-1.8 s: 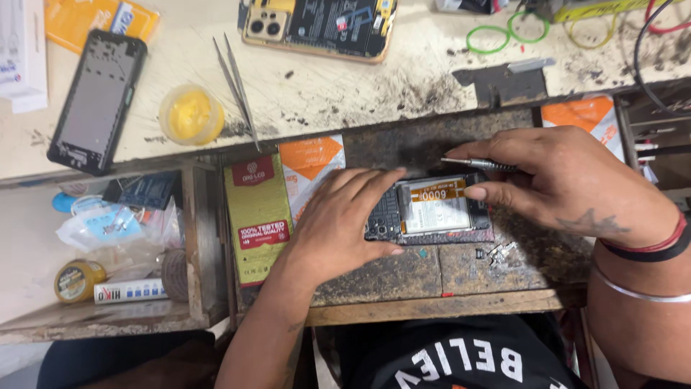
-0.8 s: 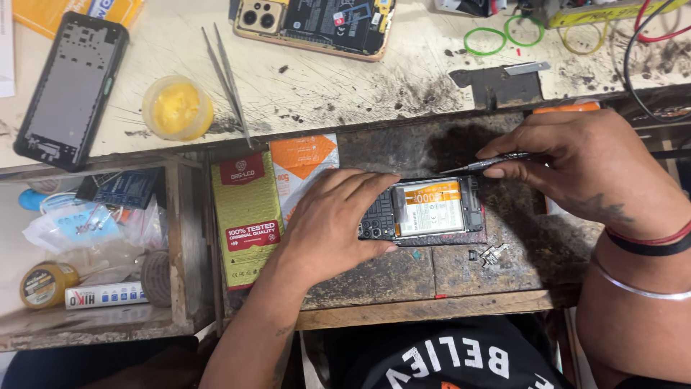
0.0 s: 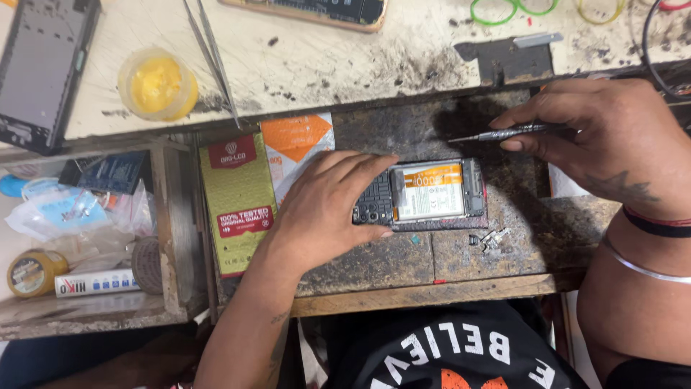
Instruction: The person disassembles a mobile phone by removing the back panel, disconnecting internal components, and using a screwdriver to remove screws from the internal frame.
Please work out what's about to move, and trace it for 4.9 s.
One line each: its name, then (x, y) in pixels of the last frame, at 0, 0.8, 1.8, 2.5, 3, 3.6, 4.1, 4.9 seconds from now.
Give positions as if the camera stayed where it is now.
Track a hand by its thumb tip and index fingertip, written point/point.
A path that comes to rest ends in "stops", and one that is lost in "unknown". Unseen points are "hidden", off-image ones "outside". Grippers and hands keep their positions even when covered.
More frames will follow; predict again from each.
metal precision screwdriver: (510, 133) (508, 150) (494, 158) (492, 159) (490, 159) (486, 159) (486, 160) (506, 163)
left hand: (388, 240)/(390, 155) (388, 241)/(392, 155) (388, 239)/(395, 185) (385, 238)/(396, 182) (383, 239)/(395, 181) (383, 238)/(394, 185) (383, 238)/(394, 184) (382, 238)/(393, 175)
right hand: (509, 149)/(502, 124) (514, 163)/(503, 142) (510, 163)/(498, 143) (510, 162)/(499, 148) (504, 164)/(491, 145) (509, 165)/(495, 149) (499, 167)/(490, 146) (526, 165)/(511, 150)

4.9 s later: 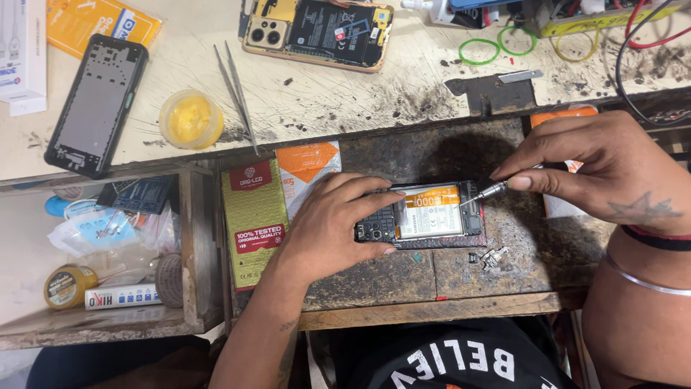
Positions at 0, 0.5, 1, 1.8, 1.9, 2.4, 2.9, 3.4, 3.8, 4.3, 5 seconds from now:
opened black phone with cracked screen: (416, 213) (415, 213) (417, 215) (420, 195) (422, 199) (422, 194) (421, 195) (417, 188) (413, 198) stops
metal precision screwdriver: (501, 187) (506, 186) (499, 175) hidden hidden hidden hidden hidden (443, 187) (444, 184) (450, 191)
left hand: (388, 257)/(398, 198) (387, 259)/(396, 196) (389, 252)/(393, 187) (393, 230)/(347, 138) (395, 224)/(349, 139) (390, 212)/(346, 140) (379, 211)/(343, 144) (377, 196)/(332, 152) (394, 202)/(354, 154) (392, 197)/(357, 158) (375, 194)/(347, 175)
right hand: (519, 188)/(505, 176) (522, 182)/(510, 172) (499, 193)/(485, 166) (465, 227)/(408, 203) (472, 217)/(408, 201) (472, 192)/(405, 194) (477, 187)/(406, 198) (463, 211)/(402, 187) (451, 221)/(400, 186) (453, 220)/(403, 191) (433, 234)/(406, 196)

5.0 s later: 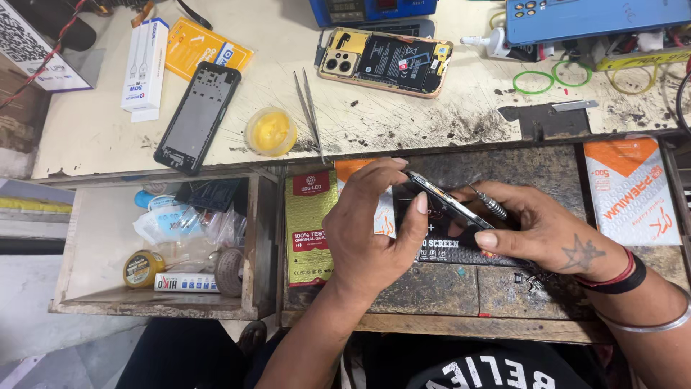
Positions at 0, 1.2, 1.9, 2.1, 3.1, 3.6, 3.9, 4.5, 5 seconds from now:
opened black phone with cracked screen: (456, 207) (459, 226) (463, 226) (464, 226) (465, 226) (467, 223) (466, 228) (470, 225) (465, 229)
metal precision screwdriver: (492, 205) (560, 221) (549, 230) (533, 228) (533, 230) (533, 231) (534, 232) (561, 221) (542, 229)
left hand: (425, 195)/(403, 176) (439, 268)/(445, 192) (440, 265)/(447, 197) (439, 264)/(448, 197) (440, 265)/(449, 196) (441, 266)/(451, 198) (446, 268)/(454, 202) (496, 259)/(495, 221) (509, 246)/(503, 226)
right hand: (473, 243)/(448, 209) (571, 238)/(547, 201) (579, 242)/(554, 223) (573, 250)/(536, 221) (572, 257)/(547, 223) (591, 255)/(548, 221) (575, 257)/(545, 229) (590, 253)/(552, 219) (581, 248)/(552, 223)

